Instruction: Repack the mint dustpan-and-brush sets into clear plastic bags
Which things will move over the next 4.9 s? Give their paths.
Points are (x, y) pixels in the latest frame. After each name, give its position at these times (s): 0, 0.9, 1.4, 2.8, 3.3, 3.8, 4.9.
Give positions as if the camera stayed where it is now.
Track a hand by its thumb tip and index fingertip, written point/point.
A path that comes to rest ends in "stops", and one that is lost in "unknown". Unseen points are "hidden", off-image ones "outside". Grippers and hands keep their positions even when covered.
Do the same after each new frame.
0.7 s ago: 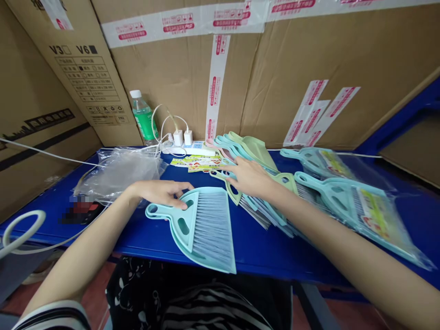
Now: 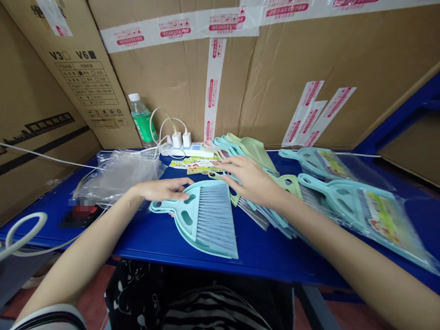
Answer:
left hand: (192, 201)/(196, 194) (191, 208)/(204, 193) (182, 214)/(198, 200) (187, 181)/(194, 177) (186, 181)/(192, 178) (184, 180)/(191, 178) (183, 180)/(189, 180)
right hand: (220, 178)/(210, 170) (199, 241)/(191, 202) (199, 241)/(191, 202) (208, 236)/(193, 221) (206, 229)/(193, 218) (196, 220)/(194, 218) (199, 211)/(200, 219)

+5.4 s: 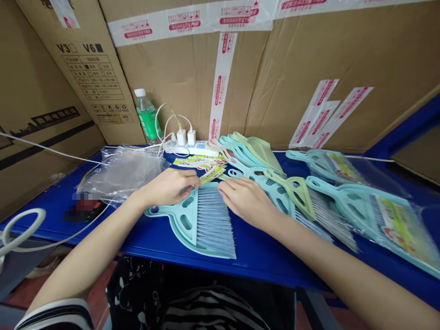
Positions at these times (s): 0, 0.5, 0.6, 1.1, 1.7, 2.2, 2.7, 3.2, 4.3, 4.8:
yellow-green label card: (210, 174) (213, 189) (212, 195) (219, 213) (221, 220) (216, 219) (217, 218) (214, 218) (221, 222) (222, 224)
left hand: (189, 187)/(194, 193) (205, 199)/(207, 199) (200, 189)/(201, 192) (193, 186)/(193, 189) stops
right hand: (222, 189)/(221, 197) (221, 195)/(214, 197) (222, 197)/(214, 199) (227, 209)/(216, 218) (218, 241)/(210, 199) (210, 239)/(208, 196) (212, 237)/(210, 195) (208, 238)/(203, 196) (213, 221)/(211, 209) (215, 212)/(216, 212)

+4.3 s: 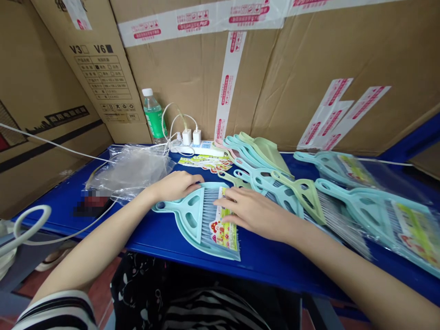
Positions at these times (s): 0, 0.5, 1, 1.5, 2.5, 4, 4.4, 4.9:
mint dustpan-and-brush set: (202, 216) (202, 216) (202, 216) (202, 217) (201, 204) (208, 213) (216, 202) (212, 202)
yellow-green label card: (225, 222) (227, 224) (217, 216) (217, 215) (215, 199) (226, 209) (234, 200) (228, 201)
left hand: (200, 186)/(200, 190) (200, 187)/(199, 190) (200, 186)/(199, 189) (201, 184)/(202, 187) (198, 174)/(201, 179) unknown
right hand: (218, 221)/(216, 209) (220, 212)/(221, 212) (214, 222)/(206, 200) (215, 232)/(207, 198) (221, 191)/(217, 164) (223, 203)/(216, 187) (232, 193)/(226, 174) (228, 195)/(226, 180)

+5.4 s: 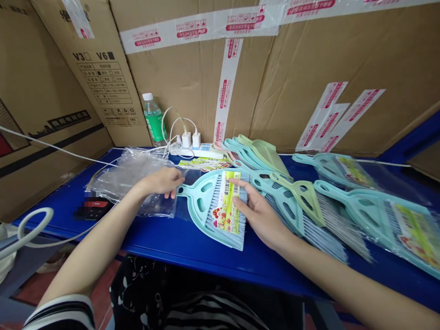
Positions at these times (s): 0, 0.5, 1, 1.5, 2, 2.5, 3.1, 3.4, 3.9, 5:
mint dustpan-and-brush set: (212, 204) (212, 205) (212, 204) (209, 205) (206, 206) (199, 204) (194, 202) (189, 201) stops
yellow-green label card: (227, 203) (228, 204) (229, 204) (226, 206) (222, 207) (218, 207) (212, 204) (204, 202) stops
clear plastic bag: (161, 198) (167, 202) (170, 199) (178, 205) (182, 204) (191, 206) stops
left hand: (188, 184)/(179, 187) (201, 185)/(192, 190) (167, 181)/(162, 186) (170, 188)/(169, 190) (167, 190)/(164, 193) (160, 184)/(156, 185) (159, 179)/(162, 184) (152, 182)/(156, 185) stops
right hand: (227, 197)/(226, 182) (227, 197)/(225, 184) (227, 196)/(224, 182) (227, 195)/(222, 182) (226, 198)/(220, 183) (224, 203)/(219, 184) (221, 207)/(218, 183) (222, 207)/(218, 185) (224, 214)/(210, 210) (215, 225)/(205, 214)

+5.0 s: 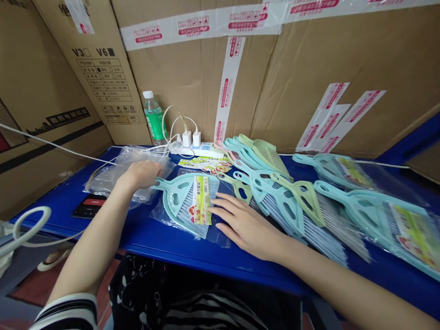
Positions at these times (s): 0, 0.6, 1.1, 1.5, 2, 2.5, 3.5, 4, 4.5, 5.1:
mint dustpan-and-brush set: (187, 199) (188, 199) (188, 200) (188, 199) (191, 196) (193, 194) (202, 194) (205, 194) stops
yellow-green label card: (201, 200) (200, 199) (200, 200) (198, 201) (201, 200) (201, 200) (204, 203) (205, 205) (215, 207) (216, 206)
clear plastic bag: (192, 206) (192, 205) (193, 206) (193, 207) (196, 203) (196, 198) (202, 198) (203, 198) (205, 201) (205, 202)
left hand: (152, 180)/(156, 183) (152, 181)/(155, 184) (152, 180)/(156, 183) (154, 179)/(157, 182) (161, 170)/(167, 167) (168, 168)/(170, 163) (195, 173)/(201, 172) (203, 183)/(206, 175) (211, 229)/(206, 221) (201, 219)/(202, 226)
right hand: (215, 225)/(205, 213) (211, 237)/(198, 215) (210, 236)/(199, 218) (210, 238)/(198, 220) (243, 207)/(221, 207) (231, 205)/(226, 215) (225, 220)/(222, 224) (224, 223)/(224, 230) (221, 228)/(220, 230) (221, 220)/(225, 223)

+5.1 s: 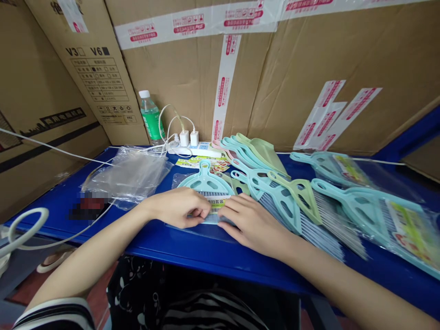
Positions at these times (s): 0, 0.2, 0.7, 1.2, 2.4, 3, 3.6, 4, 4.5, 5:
yellow-green label card: (213, 206) (214, 206) (213, 206) (214, 204) (203, 203) (207, 203) stops
left hand: (198, 219)/(199, 226) (201, 217)/(200, 224) (196, 223)/(199, 220) (193, 220)/(198, 220) (199, 177)/(199, 175) (198, 218)/(205, 205) (184, 216)/(196, 217) (193, 212)/(196, 217) (185, 213)/(188, 219) (174, 216)/(182, 222)
right hand: (218, 219)/(222, 223) (216, 217)/(221, 223) (220, 213)/(219, 220) (222, 214)/(219, 221) (222, 211)/(221, 219) (221, 209)/(221, 218) (222, 211)/(221, 220) (221, 211)/(221, 218) (228, 209)/(219, 215) (236, 216)/(220, 221)

